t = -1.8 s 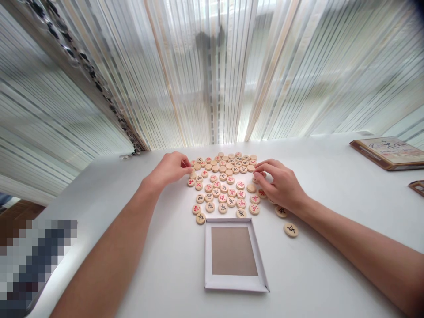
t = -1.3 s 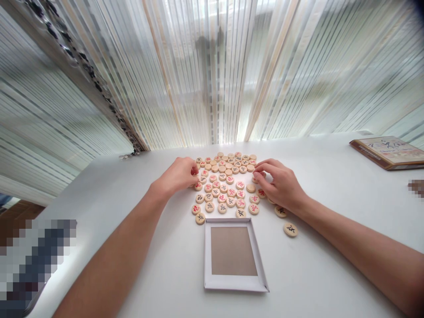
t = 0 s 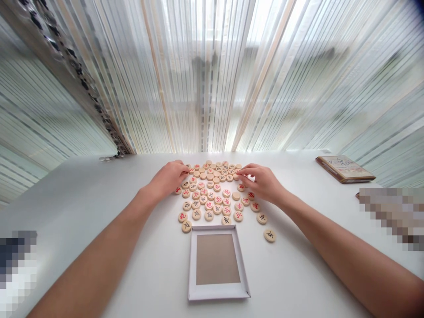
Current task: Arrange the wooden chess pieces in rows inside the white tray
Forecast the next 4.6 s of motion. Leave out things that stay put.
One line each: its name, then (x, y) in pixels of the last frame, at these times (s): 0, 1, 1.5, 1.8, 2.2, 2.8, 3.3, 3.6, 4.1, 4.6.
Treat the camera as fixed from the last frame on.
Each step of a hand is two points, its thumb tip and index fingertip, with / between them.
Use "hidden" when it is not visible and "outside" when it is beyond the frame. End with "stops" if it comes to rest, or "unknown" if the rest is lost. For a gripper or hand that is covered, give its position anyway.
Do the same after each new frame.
round wooden chess piece with black 将 character: hidden hidden hidden hidden hidden (209, 220) (215, 235) (217, 238) stops
left hand: (189, 174)/(192, 177) (191, 170)/(193, 174) (199, 174)/(202, 176) (197, 171)/(200, 172) (200, 169)/(203, 171) (215, 219)/(216, 213) (220, 233)/(227, 232) (219, 235)/(228, 237) (222, 240)/(226, 229) (228, 252)/(231, 232)
right hand: (241, 176)/(236, 177) (238, 174)/(235, 177) (226, 181)/(217, 179) (238, 177)/(234, 177) (235, 178)/(234, 179) (210, 222)/(205, 214) (215, 235)/(214, 227) (217, 236)/(216, 229) (217, 237)/(215, 230) (214, 251)/(222, 238)

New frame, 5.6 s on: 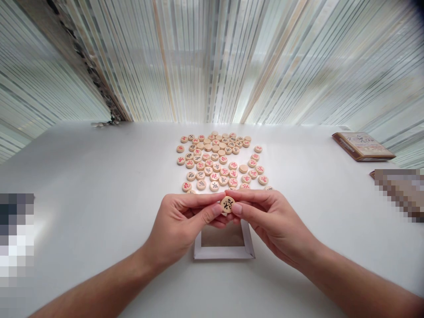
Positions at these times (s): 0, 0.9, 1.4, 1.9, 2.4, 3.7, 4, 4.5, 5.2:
left hand: (231, 207)/(231, 193) (229, 207)/(228, 195) (228, 206)/(226, 193) (225, 202)/(227, 191) (227, 208)/(226, 198) (238, 226)/(243, 202) (238, 224)/(245, 203) (234, 220)/(243, 201) (229, 213)/(236, 203)
right hand: (229, 206)/(222, 192) (228, 216)/(231, 198) (231, 206)/(229, 193) (229, 209)/(224, 193) (227, 212)/(225, 207) (230, 209)/(233, 219) (227, 210)/(233, 221) (231, 208)/(234, 222) (224, 225)/(224, 215)

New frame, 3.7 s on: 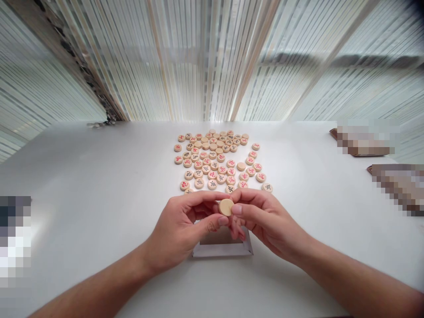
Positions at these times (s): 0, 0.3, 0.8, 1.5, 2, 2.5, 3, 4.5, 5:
round wooden chess piece with black 将 character: (226, 208) (226, 209) (226, 207) (225, 205) (222, 208) (212, 209) (207, 213) (204, 210) (204, 210)
left hand: (234, 223)/(239, 199) (234, 222)/(241, 200) (231, 218)/(239, 199) (225, 211)/(232, 200) (212, 205)/(224, 200) (196, 192)/(200, 195) (200, 202)/(206, 207) (192, 186)/(198, 190) (187, 150)/(192, 153)
right hand: (226, 207)/(229, 217) (223, 208)/(230, 219) (227, 205)/(230, 219) (219, 223)/(221, 213) (221, 217)/(220, 205) (214, 215)/(211, 215) (209, 215)/(205, 219) (215, 211)/(207, 213) (224, 143)/(221, 147)

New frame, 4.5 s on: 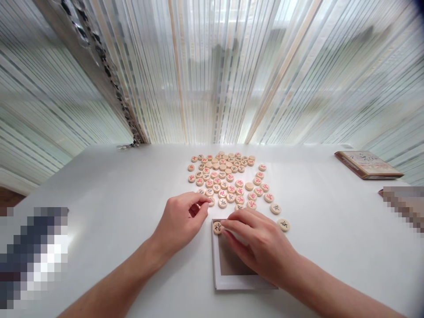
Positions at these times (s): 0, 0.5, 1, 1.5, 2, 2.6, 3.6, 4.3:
left hand: (207, 204)/(212, 207) (202, 170)/(206, 173) (210, 165)/(211, 171) (211, 163)/(212, 169) (209, 163)/(212, 165) (218, 166)/(220, 166) (218, 165)/(212, 174) (215, 161)/(216, 165)
right hand: (228, 228)/(221, 230) (234, 164)/(232, 167) (222, 168)/(220, 169) (227, 166)/(224, 170) (229, 166)/(224, 168) (232, 175)/(229, 173) (234, 172)/(244, 176) (234, 176)/(231, 175)

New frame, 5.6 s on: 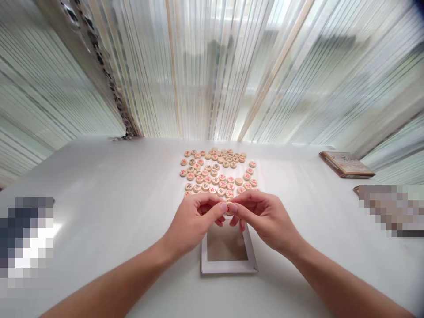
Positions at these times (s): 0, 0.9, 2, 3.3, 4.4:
left hand: (233, 205)/(233, 213) (234, 208)/(238, 195) (235, 212)/(241, 198) (232, 209)/(234, 197) (229, 210)/(235, 201)
right hand: (228, 211)/(230, 210) (230, 209)/(224, 199) (232, 215)/(228, 199) (231, 214)/(228, 196) (231, 213)/(232, 201)

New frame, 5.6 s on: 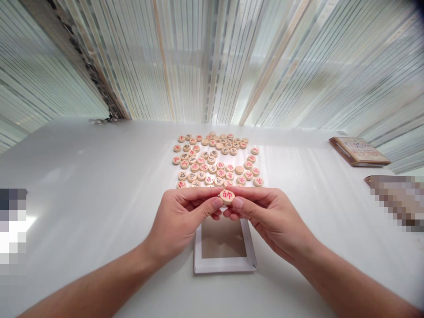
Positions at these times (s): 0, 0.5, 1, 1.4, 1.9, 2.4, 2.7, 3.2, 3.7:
round wooden chess piece with red 帅 character: (227, 197) (229, 198) (229, 203) (235, 211) (232, 208) (231, 206) (225, 204) (224, 211) (215, 221)
left hand: (229, 199)/(230, 188) (230, 204)/(231, 197) (234, 216)/(235, 194) (235, 218)/(244, 205) (234, 217)/(239, 200) (234, 216)/(237, 198) (223, 205)/(230, 197) (208, 188)/(212, 184) (205, 187)/(212, 187)
right hand: (230, 200)/(222, 189) (231, 198)/(226, 207) (229, 201)/(231, 214) (222, 222)/(233, 216) (226, 216)/(233, 215) (226, 215)/(231, 214) (226, 209)/(222, 205) (228, 216)/(220, 204) (221, 225)/(214, 227)

